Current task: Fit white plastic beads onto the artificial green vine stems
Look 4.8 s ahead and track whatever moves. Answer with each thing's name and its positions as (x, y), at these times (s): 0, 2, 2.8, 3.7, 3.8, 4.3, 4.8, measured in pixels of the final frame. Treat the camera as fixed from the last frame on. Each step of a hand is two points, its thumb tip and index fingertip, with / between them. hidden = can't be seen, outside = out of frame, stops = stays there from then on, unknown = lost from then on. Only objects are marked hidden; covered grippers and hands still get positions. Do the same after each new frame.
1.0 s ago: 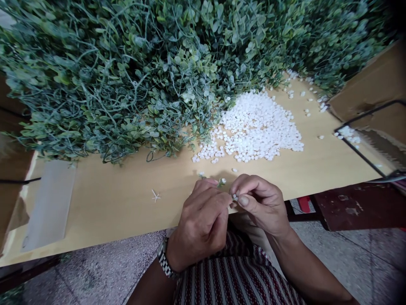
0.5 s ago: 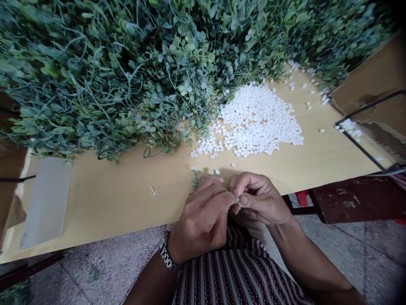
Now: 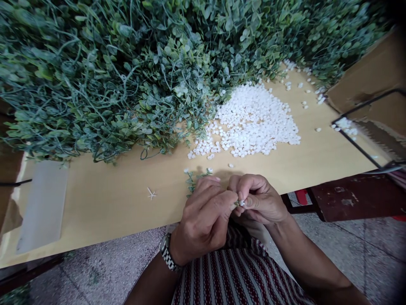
green plastic leaf sprig: hidden hidden (113, 193) (81, 226) (82, 227) (102, 218) (25, 278)
green plastic leaf sprig: hidden hidden hidden hidden (131, 179) (153, 161) (130, 185)
left hand: (229, 205)/(244, 205) (189, 253)/(187, 253) (86, 210)/(87, 199) (48, 256)/(39, 262) (54, 247)/(44, 251) (89, 223)/(90, 226) outside
right hand: (243, 204)/(244, 199) (144, 151)/(152, 157) (149, 141)/(137, 139) (128, 187)/(136, 188) (137, 174)/(143, 180) (164, 162)/(170, 170) (149, 157)/(151, 163)

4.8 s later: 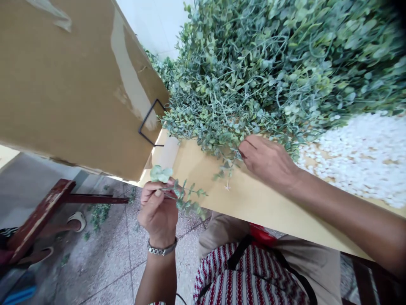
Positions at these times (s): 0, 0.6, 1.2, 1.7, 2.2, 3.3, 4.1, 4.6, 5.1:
green plastic leaf sprig: (179, 191) (274, 197) (311, 224) (300, 215) (308, 210) (308, 213) (311, 217) (308, 214) (309, 212)
white plastic bead: hidden hidden hidden hidden (323, 200) (320, 205) (333, 212) (324, 211) (319, 209)
left hand: (165, 188)/(165, 190) (253, 195)/(254, 194) (297, 218)/(311, 225) (291, 205)/(303, 198) (297, 203)/(309, 206) (305, 207)/(317, 211) (312, 211)/(325, 218) stops
right hand: (246, 152)/(241, 157) (310, 212)/(296, 199) (337, 226)/(320, 220) (301, 170)/(294, 176) (323, 201)/(314, 198) (320, 206)/(323, 204) (334, 207)/(334, 211) (327, 206)/(323, 209) (319, 206)/(318, 206)

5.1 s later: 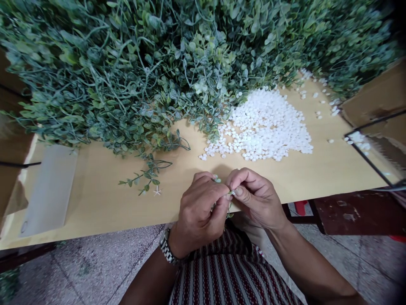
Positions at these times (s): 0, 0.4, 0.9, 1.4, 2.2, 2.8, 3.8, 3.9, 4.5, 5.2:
green plastic leaf sprig: (226, 199) (228, 201) (219, 195) (213, 198) (211, 188) (215, 195) (215, 196) stops
white plastic bead: (233, 192) (233, 192) (220, 192) (223, 196) (216, 187) (224, 194) (225, 196) stops
left hand: (227, 196)/(236, 202) (227, 195)/(237, 201) (216, 197)/(218, 197) (229, 197)/(232, 198) (220, 189)/(224, 190) (225, 192)/(232, 200) (224, 195)/(232, 203) stops
right hand: (232, 189)/(233, 189) (232, 188)/(231, 189) (232, 196)/(225, 183) (227, 197)/(230, 197) (243, 169)/(240, 174) (236, 191)/(233, 191) (236, 191)/(234, 193) (236, 191)/(233, 193) (234, 190)/(233, 193) (232, 193)/(231, 194)

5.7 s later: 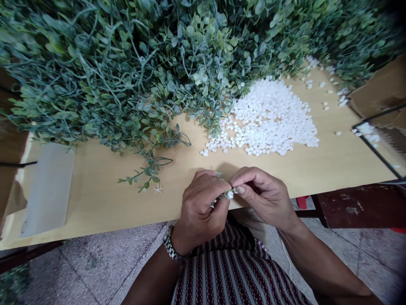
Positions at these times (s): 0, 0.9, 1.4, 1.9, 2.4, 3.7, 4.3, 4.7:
green plastic leaf sprig: (221, 194) (227, 201) (224, 193) (224, 194) (222, 195) (229, 199) (229, 201) (233, 201)
white plastic bead: hidden hidden hidden hidden (233, 185) (237, 192) stops
left hand: (228, 193)/(236, 200) (232, 196)/(233, 178) (216, 182)/(221, 185) (220, 188)/(228, 186) (216, 190)/(225, 192) (228, 195)/(240, 194) (229, 197)/(242, 200) (228, 195)/(240, 198)
right hand: (236, 189)/(233, 190) (229, 191)/(225, 192) (228, 151)/(223, 154) (230, 153)/(226, 157) (235, 185)/(234, 187) (237, 189)/(238, 191) (239, 193)/(239, 195) (237, 190)/(237, 192)

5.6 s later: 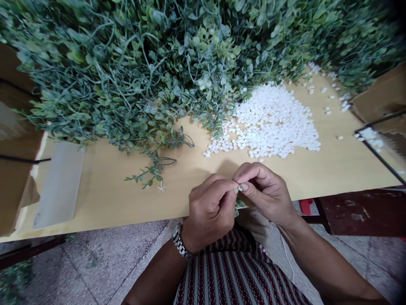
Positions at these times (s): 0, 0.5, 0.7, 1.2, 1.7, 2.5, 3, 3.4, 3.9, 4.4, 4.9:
green plastic leaf sprig: (152, 170) (152, 170) (152, 170) (152, 170) (179, 173) (198, 183) (194, 190) (202, 191) (207, 190) (203, 197) (203, 198)
left hand: (235, 190)/(243, 190) (242, 241)/(246, 246) (228, 198)/(235, 201) (182, 247)/(192, 253) (163, 187)/(158, 172) (191, 170)/(186, 171) (194, 179)/(188, 165) (200, 178)/(200, 168) (203, 182)/(204, 168) (206, 184)/(206, 174) (204, 183)/(209, 183)
right hand: (240, 185)/(239, 185) (259, 173)/(253, 175) (251, 182)/(246, 183) (183, 169)/(175, 165) (185, 184)/(202, 189) (228, 167)/(219, 171) (226, 161)/(219, 161) (230, 166)/(228, 169) (234, 160)/(230, 164) (227, 162)/(225, 167) (221, 178)/(221, 178)

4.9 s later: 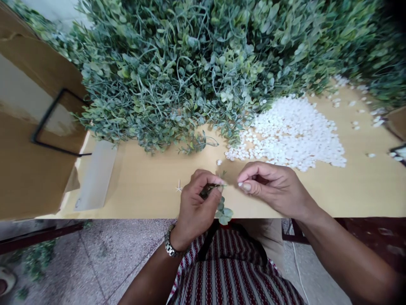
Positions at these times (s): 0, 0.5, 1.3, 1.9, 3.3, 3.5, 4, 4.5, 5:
green plastic leaf sprig: (220, 202) (227, 204) (231, 207) (234, 207) (229, 206) (231, 205) (237, 202) (240, 201) (242, 198)
white plastic bead: (240, 184) (242, 191) (239, 194) (242, 195) (249, 201) (249, 201) (246, 201) (247, 200) (247, 196)
left hand: (221, 187)/(226, 188) (231, 190)/(240, 192) (232, 195)/(239, 200) (237, 194)/(242, 199) (236, 199)/(247, 210) (237, 202)/(247, 211) (236, 201)/(244, 211) (238, 200)/(246, 209) (242, 197)/(249, 205)
right hand: (239, 185)/(238, 185) (242, 189)/(239, 189) (240, 194)/(239, 193) (244, 195)/(244, 196) (250, 195)/(248, 200) (250, 195)/(248, 199) (246, 195)/(246, 200) (248, 195)/(247, 198) (246, 195)/(247, 196)

